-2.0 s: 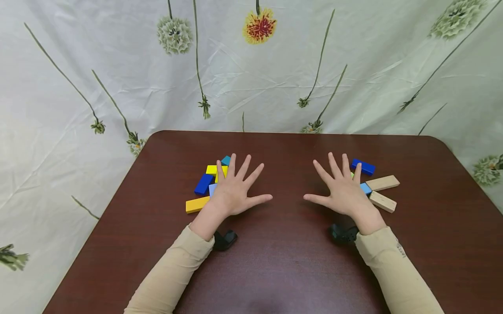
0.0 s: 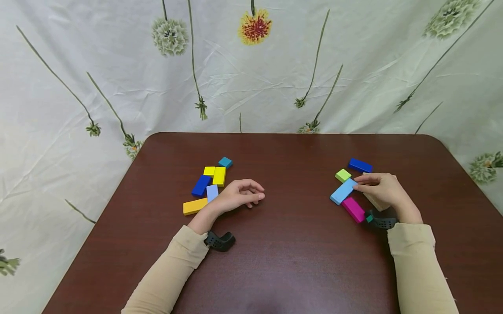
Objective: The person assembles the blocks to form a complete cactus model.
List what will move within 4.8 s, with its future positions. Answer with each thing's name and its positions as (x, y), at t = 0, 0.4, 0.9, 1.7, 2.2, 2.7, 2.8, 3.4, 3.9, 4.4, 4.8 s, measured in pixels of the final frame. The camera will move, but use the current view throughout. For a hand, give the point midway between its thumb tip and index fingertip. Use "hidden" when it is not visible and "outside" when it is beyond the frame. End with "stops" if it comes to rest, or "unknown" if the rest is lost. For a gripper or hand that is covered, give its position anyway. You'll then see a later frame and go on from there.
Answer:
long light blue block: (343, 192) (333, 194) (319, 204) (293, 224) (290, 229) stops
left hand: (252, 193) (253, 193) (257, 202) (274, 230) (277, 241) (275, 246) stops
right hand: (344, 183) (332, 186) (315, 194) (287, 212) (282, 225) (284, 244) (284, 244) (281, 243) (301, 217) (335, 195) (356, 183)

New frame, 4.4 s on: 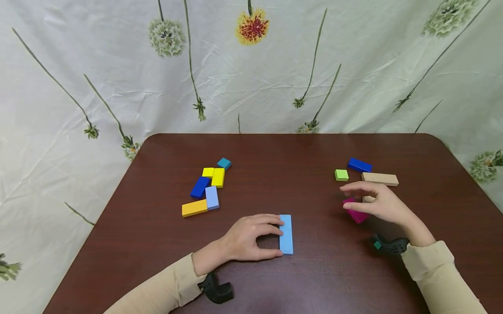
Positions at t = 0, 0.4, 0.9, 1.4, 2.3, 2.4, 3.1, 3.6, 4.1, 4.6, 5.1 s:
long natural wood block: (380, 179) (380, 179) (379, 178) (377, 180) (374, 170) (371, 168) (329, 171) (305, 181) (299, 188) (292, 191) (286, 195)
right hand: (334, 196) (356, 183) (374, 175) (375, 179) (370, 175) (366, 173) (325, 177) (301, 185) (293, 194) (286, 197) (280, 203)

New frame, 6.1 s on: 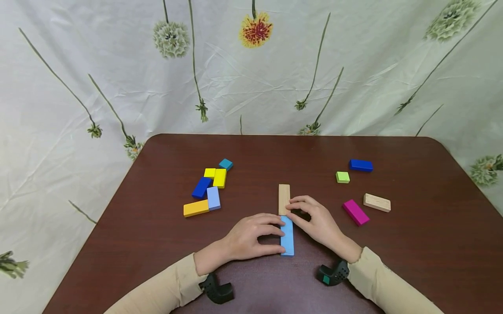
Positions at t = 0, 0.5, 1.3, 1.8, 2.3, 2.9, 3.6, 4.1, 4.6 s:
left hand: (274, 243) (273, 231) stops
right hand: (276, 212) (279, 216) (279, 222) stops

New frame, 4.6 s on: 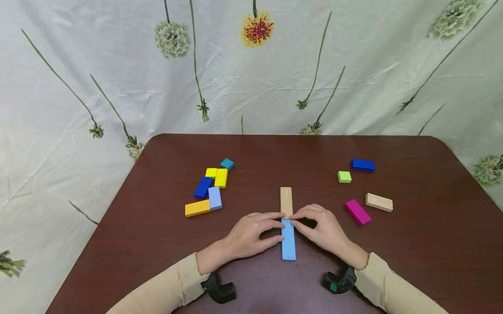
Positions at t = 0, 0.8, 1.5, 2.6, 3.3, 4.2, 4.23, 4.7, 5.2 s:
small lime green block: (344, 177) (344, 177) (344, 177) (344, 177) (344, 177) (343, 175) (343, 175) (329, 170) (310, 174)
right hand: (280, 221) (280, 221) (298, 196) (338, 166) (337, 176) (334, 175) (334, 174) (321, 170) (302, 174)

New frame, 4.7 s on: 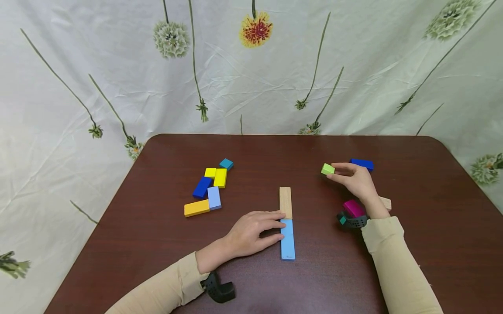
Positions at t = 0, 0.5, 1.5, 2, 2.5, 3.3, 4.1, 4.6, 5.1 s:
small lime green block: (328, 170) (309, 174) (292, 176) (286, 180) stops
right hand: (319, 169) (301, 174) (283, 174) (278, 177) (277, 179) (277, 179) (277, 180) (279, 177) (302, 163)

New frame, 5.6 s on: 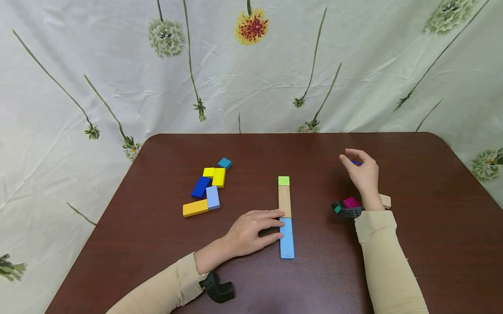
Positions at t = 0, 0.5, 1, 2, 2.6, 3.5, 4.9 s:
dark blue block: (357, 163) (357, 163) (360, 163) (343, 160) (314, 179) (301, 196) (302, 196)
right hand: (333, 152) (351, 152) (350, 158) (337, 161) (308, 179) (295, 195) (336, 195)

